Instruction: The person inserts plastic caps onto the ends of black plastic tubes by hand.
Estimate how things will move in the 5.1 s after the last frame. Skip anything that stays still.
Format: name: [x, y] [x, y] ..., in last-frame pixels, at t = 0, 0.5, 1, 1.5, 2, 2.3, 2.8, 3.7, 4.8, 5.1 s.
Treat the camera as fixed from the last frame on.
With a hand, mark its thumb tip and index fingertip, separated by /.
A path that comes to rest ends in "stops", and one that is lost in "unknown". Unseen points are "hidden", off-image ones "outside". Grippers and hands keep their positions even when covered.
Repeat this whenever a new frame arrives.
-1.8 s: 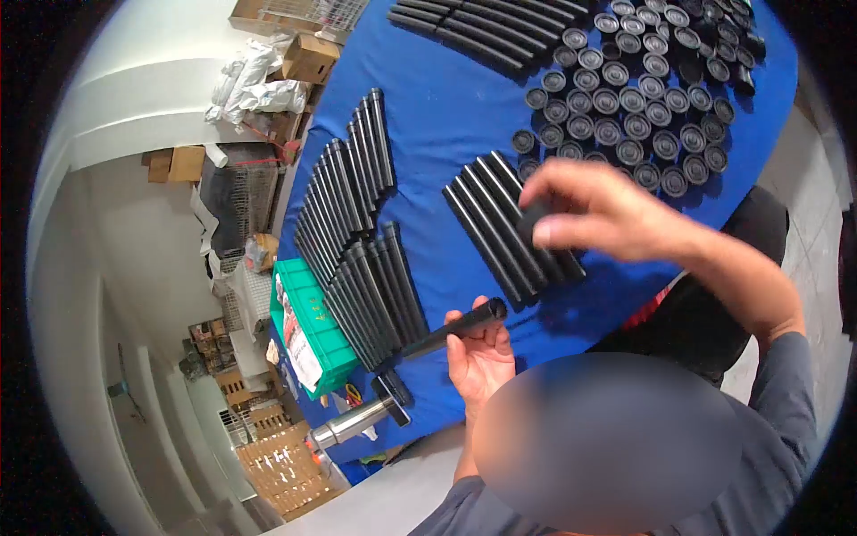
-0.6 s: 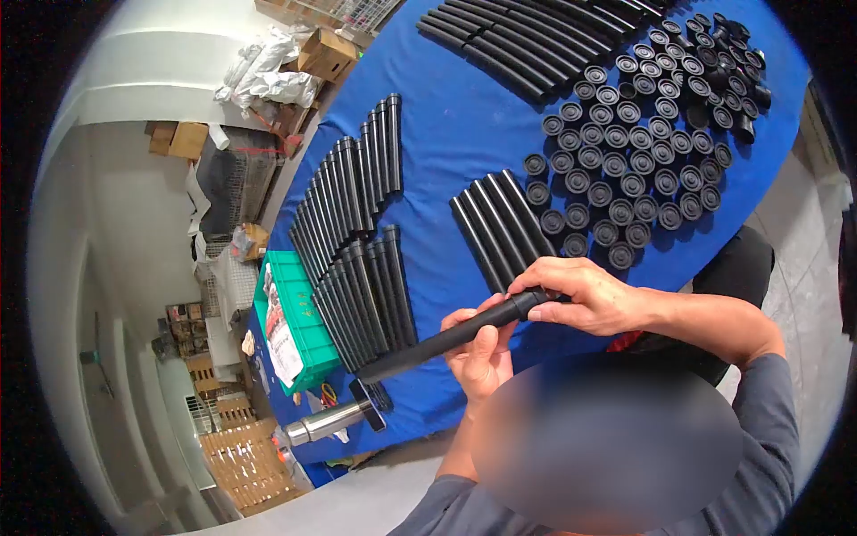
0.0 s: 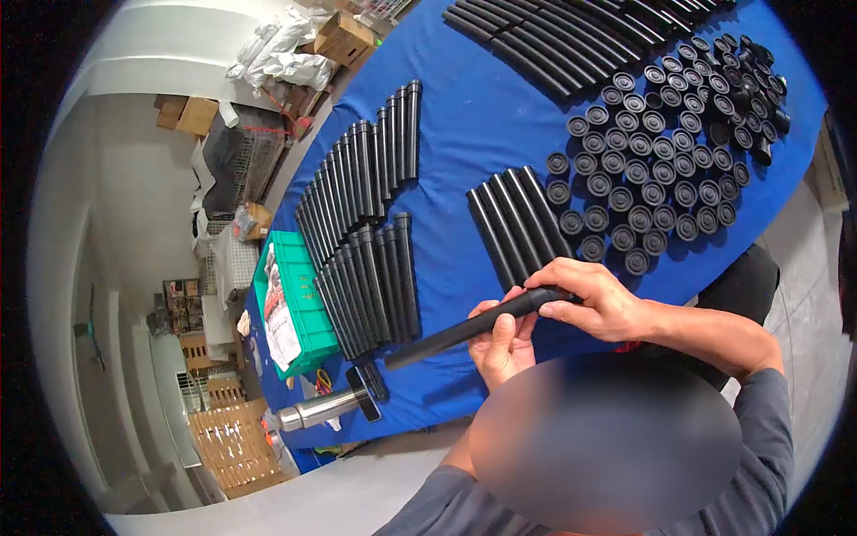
black plastic tube: [466, 330] [476, 323] [517, 333] [530, 346] [526, 353] [525, 352] [517, 351] [527, 364] [520, 350] [522, 351]
black plastic cap: [546, 296] [547, 292] [566, 294] [563, 307] [565, 316] [562, 321] [561, 320] [556, 341] [554, 331] [556, 332]
left hand: [502, 319]/[492, 300] [496, 320]/[507, 302] [533, 346]/[514, 312] [532, 362]/[533, 339] [531, 367]/[530, 339] [529, 368]/[527, 339] [527, 362]/[519, 332] [529, 379]/[528, 362] [519, 365]/[507, 348] [510, 368]/[506, 354]
right hand: [547, 312]/[531, 285] [544, 326]/[527, 278] [551, 324]/[542, 299] [556, 343]/[542, 315] [560, 346]/[549, 320] [558, 349]/[544, 323] [554, 346]/[544, 320] [560, 362]/[543, 339] [552, 351]/[540, 323] [557, 354]/[539, 334]

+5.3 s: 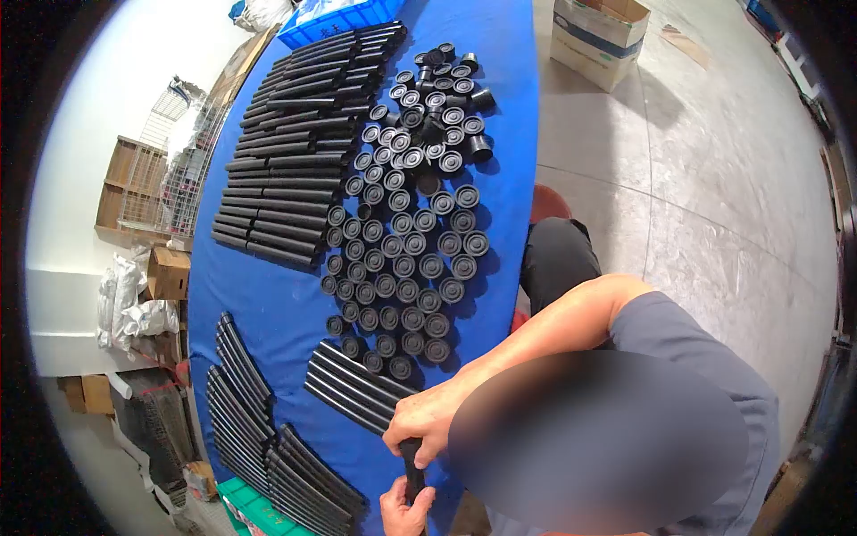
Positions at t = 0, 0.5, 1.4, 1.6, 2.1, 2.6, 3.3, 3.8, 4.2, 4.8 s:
black plastic tube: [415, 482] [416, 482] hidden hidden hidden [412, 450] [232, 393] [231, 385] [231, 385] [234, 391]
black plastic cap: [411, 448] [419, 450] hidden hidden [395, 447] [393, 443] [210, 363] stops
left hand: [434, 490]/[426, 482] [430, 483]/[420, 472] [427, 486]/[421, 473] [429, 489]/[426, 472] [434, 489]/[430, 464] [434, 482]/[414, 458] [236, 395]/[228, 395] [233, 384]/[223, 384] [236, 382]/[222, 386] [274, 381]/[263, 377]
right hand: [429, 462]/[411, 456] [434, 468]/[421, 456] [426, 466]/[405, 456] [433, 465]/[408, 467] [414, 463]/[397, 453] [407, 457]/[393, 447] [375, 427]/[354, 403] [375, 421]/[362, 403] [357, 393]/[352, 380] [326, 273]/[323, 271]

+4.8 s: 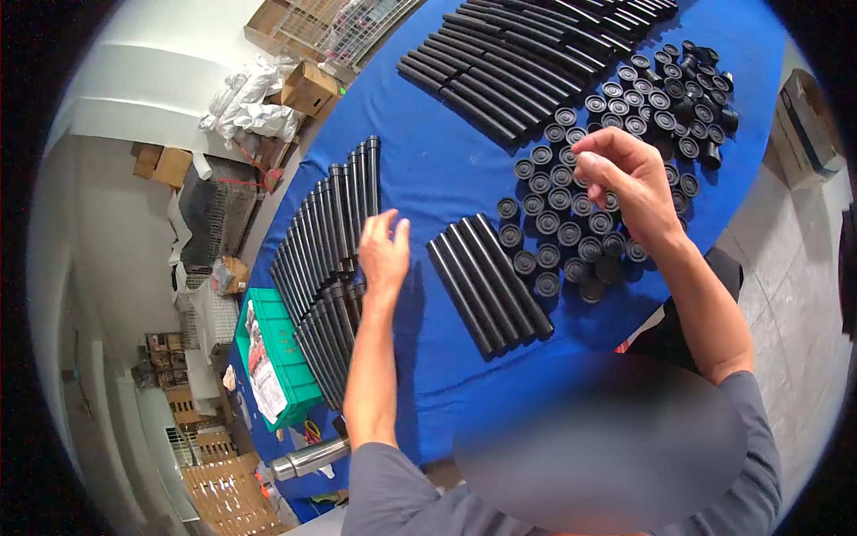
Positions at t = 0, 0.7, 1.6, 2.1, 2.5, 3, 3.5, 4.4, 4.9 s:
black plastic tube: [458, 300] [445, 309] [445, 310] [445, 310] [445, 310] [445, 310] [430, 322] [506, 395] [507, 379]
black plastic cap: hidden hidden [672, 115] [625, 134] [560, 189] stops
left hand: [404, 222]/[393, 212] [428, 294]/[412, 285] [428, 294]/[416, 285] [427, 294]/[415, 287] [428, 294]/[417, 288] [427, 298]/[426, 283] [423, 300]/[403, 286] [506, 413]/[509, 381] [482, 407]/[499, 386]
right hand: [583, 157]/[574, 153] [544, 234]/[529, 218] [649, 121]/[681, 110] [620, 146]/[627, 121] [559, 202]/[548, 176] [563, 195]/[558, 157] [520, 340]/[517, 322] [530, 407]/[504, 388] [523, 377]/[519, 360]

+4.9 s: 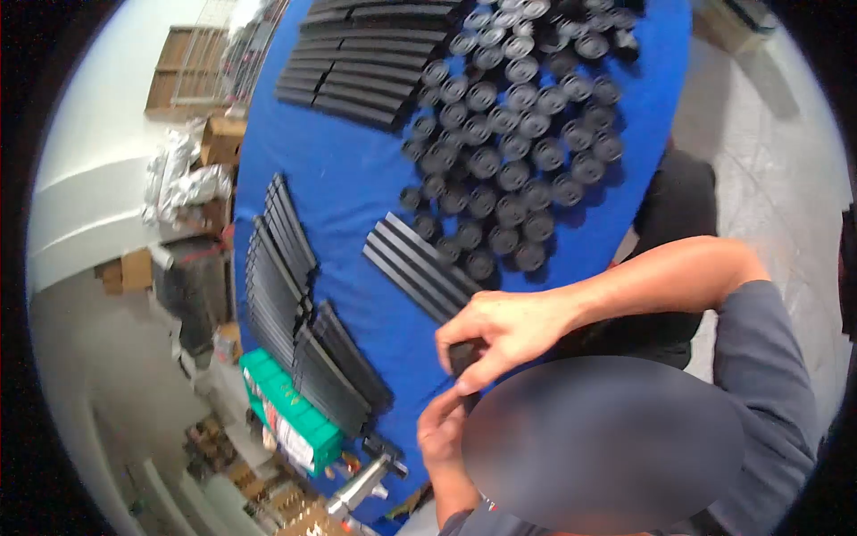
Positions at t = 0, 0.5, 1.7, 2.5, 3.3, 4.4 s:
black plastic tube: [467, 382] [406, 403] [475, 403] [415, 408] [447, 378] [417, 375]
left hand: [452, 417]/[466, 387] [374, 413]/[382, 372] [461, 401]/[478, 375] [400, 429]/[409, 389] [415, 400]/[439, 370] [441, 378]/[416, 357]
right hand: [466, 391]/[461, 370] [483, 413]/[452, 388] [489, 412]/[462, 404] [493, 422]/[442, 379] [470, 392]/[441, 372] [453, 168]/[424, 154]

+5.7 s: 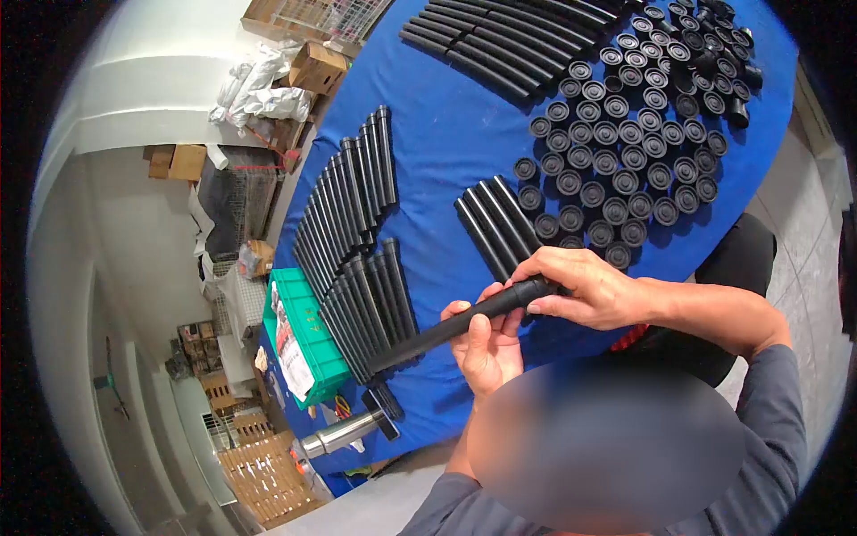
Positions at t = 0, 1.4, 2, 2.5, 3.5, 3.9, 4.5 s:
black plastic tube: [455, 326] [478, 323] [483, 322] [475, 330] [484, 320] stops
left hand: [478, 322]/[462, 302] [488, 333]/[470, 303] [454, 332]/[461, 316] [457, 338]/[457, 322] [463, 328]/[462, 308] stops
right hand: [536, 313]/[521, 281] [537, 321]/[521, 295] [537, 318]/[526, 289] [538, 325]/[527, 303] stops

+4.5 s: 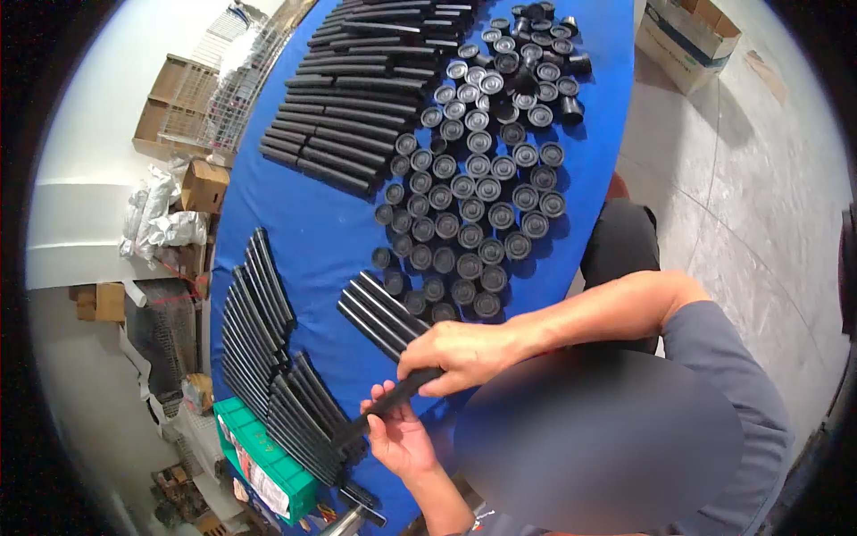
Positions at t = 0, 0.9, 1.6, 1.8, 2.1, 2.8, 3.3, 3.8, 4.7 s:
black plastic tube: [380, 407] [380, 407] [379, 407] [379, 408] [378, 402] [369, 409] [373, 412] [380, 397] [275, 273]
black plastic cap: [424, 377] [425, 369] [426, 369] [424, 371] [421, 376] [422, 372] [429, 373] [427, 357] [268, 229]
left hand: [371, 419]/[365, 403] [369, 418]/[362, 405] [367, 417]/[360, 404] [368, 419]/[364, 405] [366, 415]/[359, 399] [371, 416]/[358, 403] [373, 419]/[360, 405] [329, 438]/[329, 422] [285, 283]/[267, 271]
right hand: [429, 396]/[407, 380] [431, 395]/[423, 384] [429, 392]/[416, 375] [425, 390]/[409, 373] [430, 394]/[406, 375] [417, 392]/[401, 372] [427, 396]/[412, 379] [425, 378]/[403, 364] [396, 304]/[375, 274]

